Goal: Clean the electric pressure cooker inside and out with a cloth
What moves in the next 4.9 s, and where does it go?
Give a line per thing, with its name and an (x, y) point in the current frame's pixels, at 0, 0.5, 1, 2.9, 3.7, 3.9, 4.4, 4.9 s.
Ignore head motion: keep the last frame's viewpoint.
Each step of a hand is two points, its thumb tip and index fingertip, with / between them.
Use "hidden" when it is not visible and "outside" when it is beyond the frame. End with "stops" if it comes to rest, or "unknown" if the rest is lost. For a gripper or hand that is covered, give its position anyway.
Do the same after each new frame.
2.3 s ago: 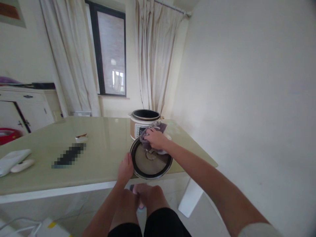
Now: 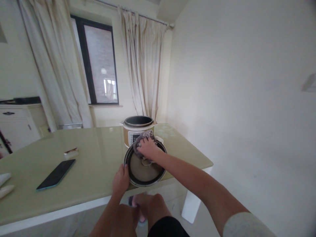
gray patterned cloth: (145, 145) (158, 160) (145, 177) (144, 163) (144, 174) (145, 155) (153, 171) (142, 170)
right hand: (140, 151)/(139, 150) (154, 164)/(153, 154) (135, 179)/(133, 170) (133, 161)/(133, 153) (139, 177)/(134, 168) (140, 151)/(142, 144) (144, 173)/(141, 168) (134, 177)/(130, 165)

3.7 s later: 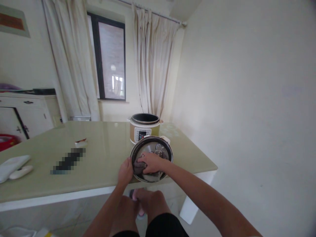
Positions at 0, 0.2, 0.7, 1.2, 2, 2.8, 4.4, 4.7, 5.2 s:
gray patterned cloth: (147, 169) (150, 151) (156, 167) (145, 165) (146, 170) (146, 167) (146, 169) (154, 144) (145, 158)
right hand: (142, 171)/(139, 163) (145, 147)/(147, 141) (147, 168)/(145, 163) (137, 171)/(134, 159) (143, 175)/(139, 168) (141, 172)/(139, 161) (139, 173)/(138, 164) (144, 146)/(142, 145) (135, 164)/(134, 154)

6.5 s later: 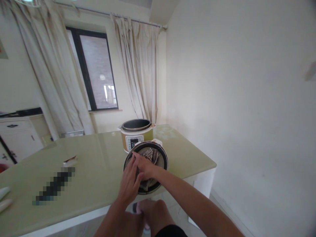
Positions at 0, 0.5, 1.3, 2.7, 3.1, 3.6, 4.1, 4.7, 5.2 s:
round pressure cooker lid: (146, 167) (147, 168) (147, 168) (171, 141) (164, 132) stops
gray patterned cloth: (147, 165) (150, 165) (145, 166) (122, 168) (122, 169) (124, 169) (143, 167) (142, 165) (149, 158)
gold inner pot with black lining: (136, 125) (136, 125) (136, 125) (136, 125) (136, 125) (136, 125) (136, 125) (138, 124) (131, 121)
left hand: (139, 169)/(136, 156) (149, 157)/(146, 150) (147, 166)/(149, 158) (124, 162)/(121, 160) (123, 162)/(122, 160) (122, 161)/(120, 165) (141, 132)/(140, 129) (140, 121)/(137, 125) (120, 103)/(114, 113)
right hand: (135, 177)/(131, 153) (162, 157)/(160, 155) (166, 156)/(160, 161) (183, 145)/(181, 145) (173, 134)/(171, 136) (172, 137)/(174, 138) (145, 164)/(146, 153) (146, 162)/(147, 153) (154, 151)/(155, 149)

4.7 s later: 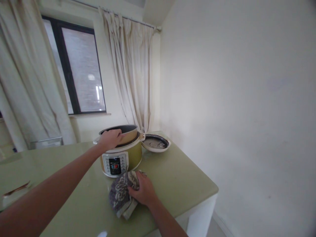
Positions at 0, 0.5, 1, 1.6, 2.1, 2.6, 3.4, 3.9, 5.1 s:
gray patterned cloth: (124, 193) (133, 182) (126, 187) (113, 198) (92, 182) (130, 228) outside (132, 223) (141, 224)
gold inner pot with black lining: (121, 136) (101, 140) (91, 222) (100, 236) (100, 236) (105, 211) (109, 204) (108, 207) (116, 205)
left hand: (123, 133)/(120, 138) (81, 113)/(74, 127) (93, 222)/outside (90, 218)/(96, 201) (92, 159)/(92, 146) (117, 220)/(119, 223) (97, 210)/(102, 219) (104, 211)/(96, 225) (99, 232)/(95, 225)
right hand: (129, 189)/(132, 174) (140, 172)/(143, 167) unknown

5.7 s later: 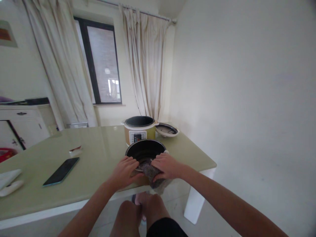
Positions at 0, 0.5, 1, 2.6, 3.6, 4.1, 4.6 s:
gray patterned cloth: (155, 175) (155, 176) (158, 170) (157, 175) (157, 155) hidden hidden
left hand: (141, 172)/(136, 171) (145, 172)/(140, 172) (142, 170)/(136, 169) (146, 176)/(141, 169) (148, 174)/(139, 170) stops
right hand: (152, 181)/(153, 167) (150, 179)/(154, 167) (155, 175)/(159, 164) (151, 176)/(153, 164) (153, 149)/(157, 148) unknown

